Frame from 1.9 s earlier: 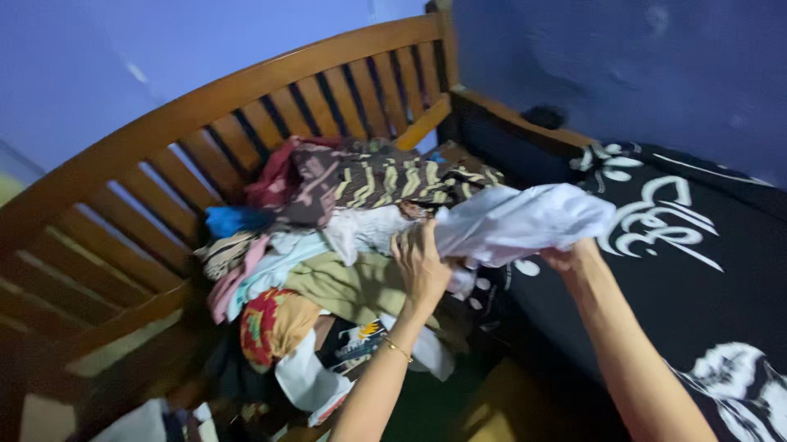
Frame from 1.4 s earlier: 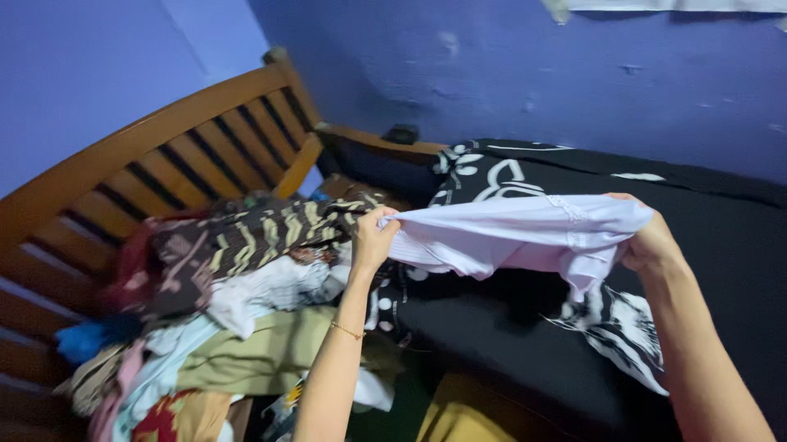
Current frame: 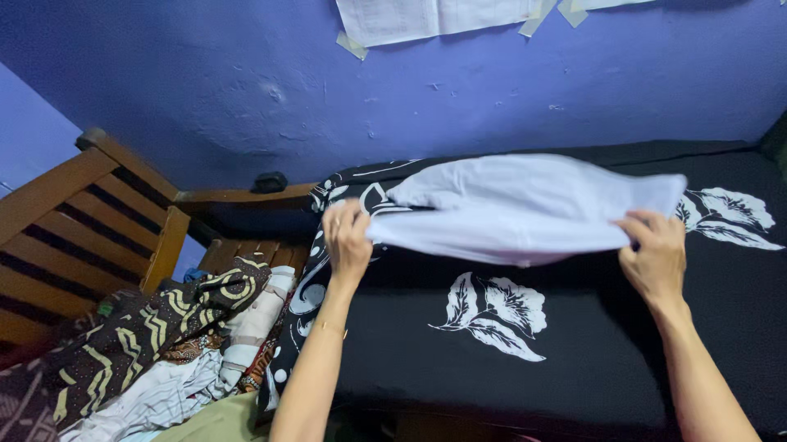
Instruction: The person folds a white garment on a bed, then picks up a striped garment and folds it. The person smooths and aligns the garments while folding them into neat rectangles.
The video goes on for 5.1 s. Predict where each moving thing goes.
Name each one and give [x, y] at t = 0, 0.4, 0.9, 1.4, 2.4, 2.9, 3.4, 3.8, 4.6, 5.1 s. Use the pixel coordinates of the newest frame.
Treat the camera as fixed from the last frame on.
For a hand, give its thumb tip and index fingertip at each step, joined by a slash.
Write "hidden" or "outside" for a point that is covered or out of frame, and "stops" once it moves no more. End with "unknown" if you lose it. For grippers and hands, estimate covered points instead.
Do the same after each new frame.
white garment: [516, 211] [507, 239] [508, 262] [501, 295] [514, 285] [505, 279] [494, 271] [493, 270] [501, 270] [502, 283]
left hand: [355, 225]/[364, 218] [367, 290]/[375, 277] [364, 335]/[366, 328] [395, 261]/[391, 255] [404, 202]/[406, 183] [380, 199]/[386, 174] [380, 211]/[357, 182] [402, 276]/[390, 244] [391, 332]/[368, 305] [372, 360]/[354, 318]
right hand: [633, 242]/[617, 224] [651, 237]/[676, 230] [668, 253]/[680, 252] [593, 244]/[608, 232] [573, 225]/[571, 218] [513, 202]/[511, 204] [489, 209]/[491, 185] [563, 256]/[569, 224] [688, 271]/[704, 273] [698, 278]/[717, 278]

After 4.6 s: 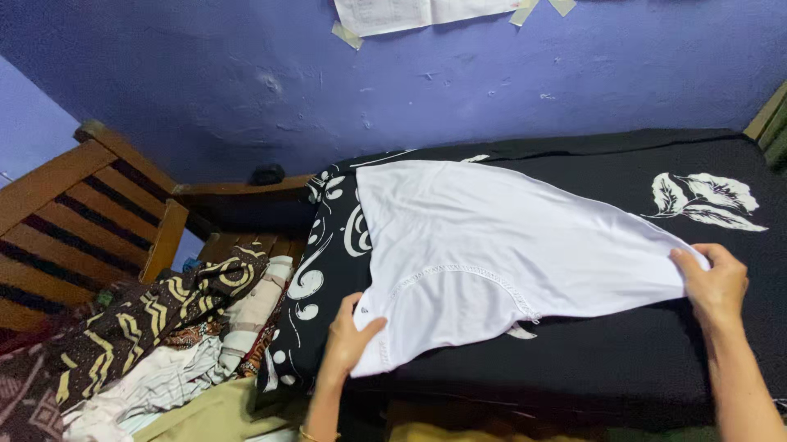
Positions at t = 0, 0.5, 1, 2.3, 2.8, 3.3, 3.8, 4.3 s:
white garment: [492, 255] [493, 269] [470, 268] [426, 283] [456, 299] [471, 301] [471, 294] [466, 260]
left hand: [384, 317]/[362, 291] [367, 344]/[348, 305] [352, 308]/[355, 299] [363, 352]/[346, 345] [402, 372]/[398, 328] [399, 267]/[378, 243] [400, 223]/[388, 205] [409, 179]/[401, 160]
right hand: [673, 253]/[688, 256] [683, 261]/[701, 261] [578, 239]/[579, 238] [497, 310]/[517, 311] [539, 302]/[548, 289] [516, 240]/[514, 234] [465, 208]/[473, 197] [482, 163]/[497, 162]

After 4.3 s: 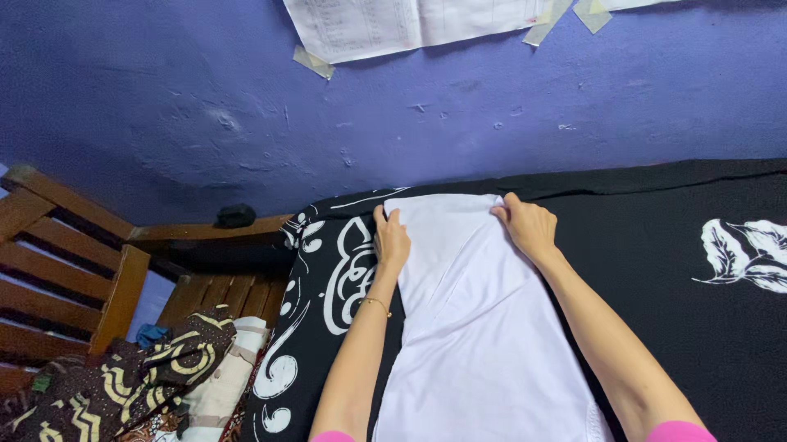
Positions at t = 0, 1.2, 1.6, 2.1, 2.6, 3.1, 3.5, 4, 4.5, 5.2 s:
white garment: [473, 325] [482, 322] [488, 326] [483, 326] [482, 334] [473, 343] [476, 340] [477, 333] [473, 330] [477, 351]
left hand: [405, 225]/[395, 203] [561, 423]/[556, 340] [497, 325]/[479, 286] [438, 300]/[422, 292] [472, 344]/[457, 307] [438, 349]/[425, 305] [416, 287]/[395, 262] [402, 242]/[387, 232] [401, 226]/[404, 221] [389, 268]/[397, 255]
right hand: [490, 209]/[508, 207] [506, 196]/[502, 192] [508, 201]/[511, 194] [499, 203]/[503, 194] [464, 270]/[465, 242] [512, 313]/[523, 281] outside outside/[387, 438] [492, 223]/[515, 202] [523, 283]/[514, 266]

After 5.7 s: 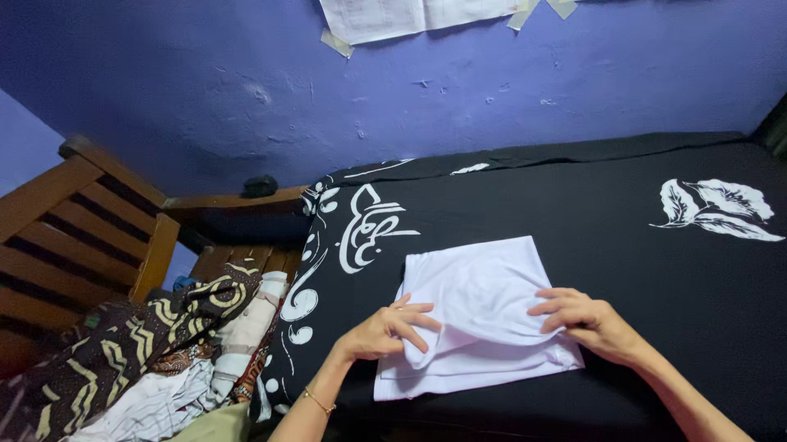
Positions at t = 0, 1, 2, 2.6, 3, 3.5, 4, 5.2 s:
white garment: [480, 317] [475, 319] [477, 314] [480, 316] [533, 315] [762, 334] outside hidden
left hand: [400, 355]/[424, 357] [432, 312]/[410, 269] [506, 354]/[498, 322] [433, 316]/[424, 300] [476, 306]/[475, 272] [675, 310]/[690, 269] [694, 329]/[676, 284] [307, 381]/[281, 349]
right hand: [560, 340]/[545, 336] [520, 295]/[542, 255] [519, 261]/[542, 251] [534, 291]/[539, 275] [593, 285]/[588, 267] outside outside [331, 347]/[315, 317]

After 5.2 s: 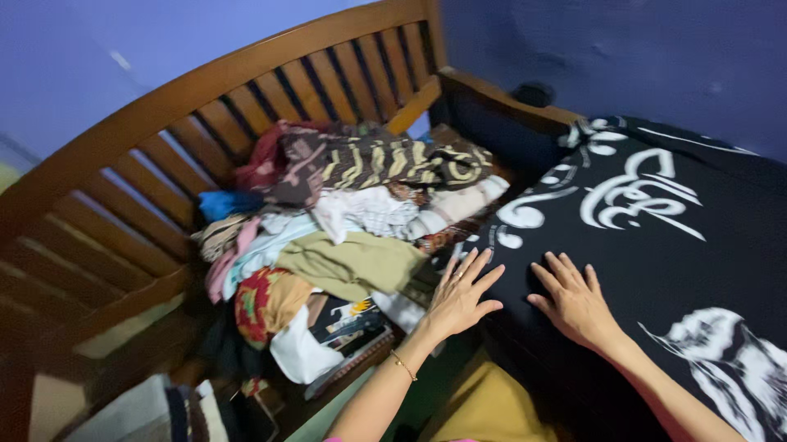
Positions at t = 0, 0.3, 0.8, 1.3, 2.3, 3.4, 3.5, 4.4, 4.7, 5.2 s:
pale blue shirt with teal stripes: [271, 249] [271, 249] [271, 249] [282, 214] [437, 183] [646, 210] [672, 228] outside outside outside
olive green garment: [354, 264] [354, 264] [354, 264] [359, 257] [393, 253] [354, 202] [364, 204] stops
left hand: [500, 306]/[500, 266] [400, 256]/[390, 236] [296, 231]/[283, 221] [310, 210]/[308, 207] [381, 253]/[376, 230] [461, 197]/[437, 158] [512, 218]/[487, 168] [710, 264]/[732, 229] [769, 385]/[775, 362] outside
right hand: [533, 299]/[538, 265] [466, 275]/[462, 250] [425, 264]/[421, 250] [405, 260]/[403, 245] [488, 172]/[480, 165] [747, 189]/[709, 165] [773, 203]/[736, 181] outside outside outside

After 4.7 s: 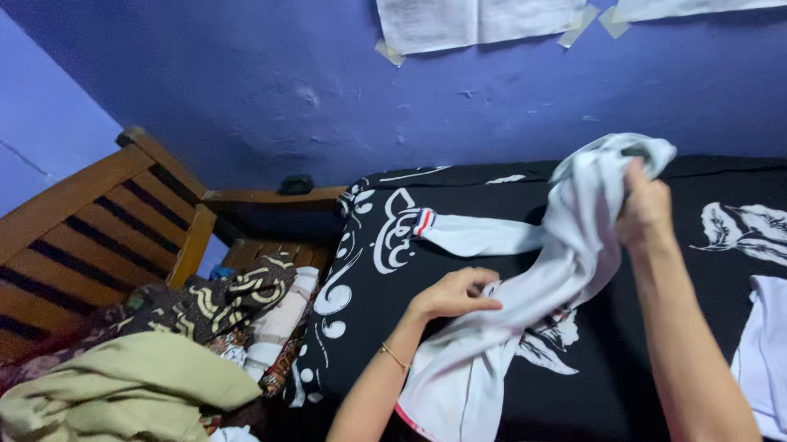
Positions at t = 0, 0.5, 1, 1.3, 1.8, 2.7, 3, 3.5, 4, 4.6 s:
pale blue shirt with teal stripes: [559, 264] [533, 257] [502, 250] [500, 260] [500, 260] [489, 265] [490, 262] [494, 258] [494, 262] [505, 257]
left hand: [495, 300]/[493, 278] [505, 227]/[514, 232] [421, 205]/[433, 201] [439, 220]/[440, 236] [446, 234]/[451, 238] [399, 245]/[391, 221] [388, 241]/[376, 224] [535, 381]/[522, 337] [581, 435]/[562, 390] [457, 277]/[466, 277]
right hand: [633, 159]/[611, 162] [555, 214]/[552, 212] [598, 198]/[594, 193] [551, 234]/[561, 253] [556, 225]/[557, 221] [555, 249]/[564, 231] [593, 227]/[606, 216] [517, 275]/[520, 252] [540, 309]/[534, 300] [533, 299]/[536, 289]

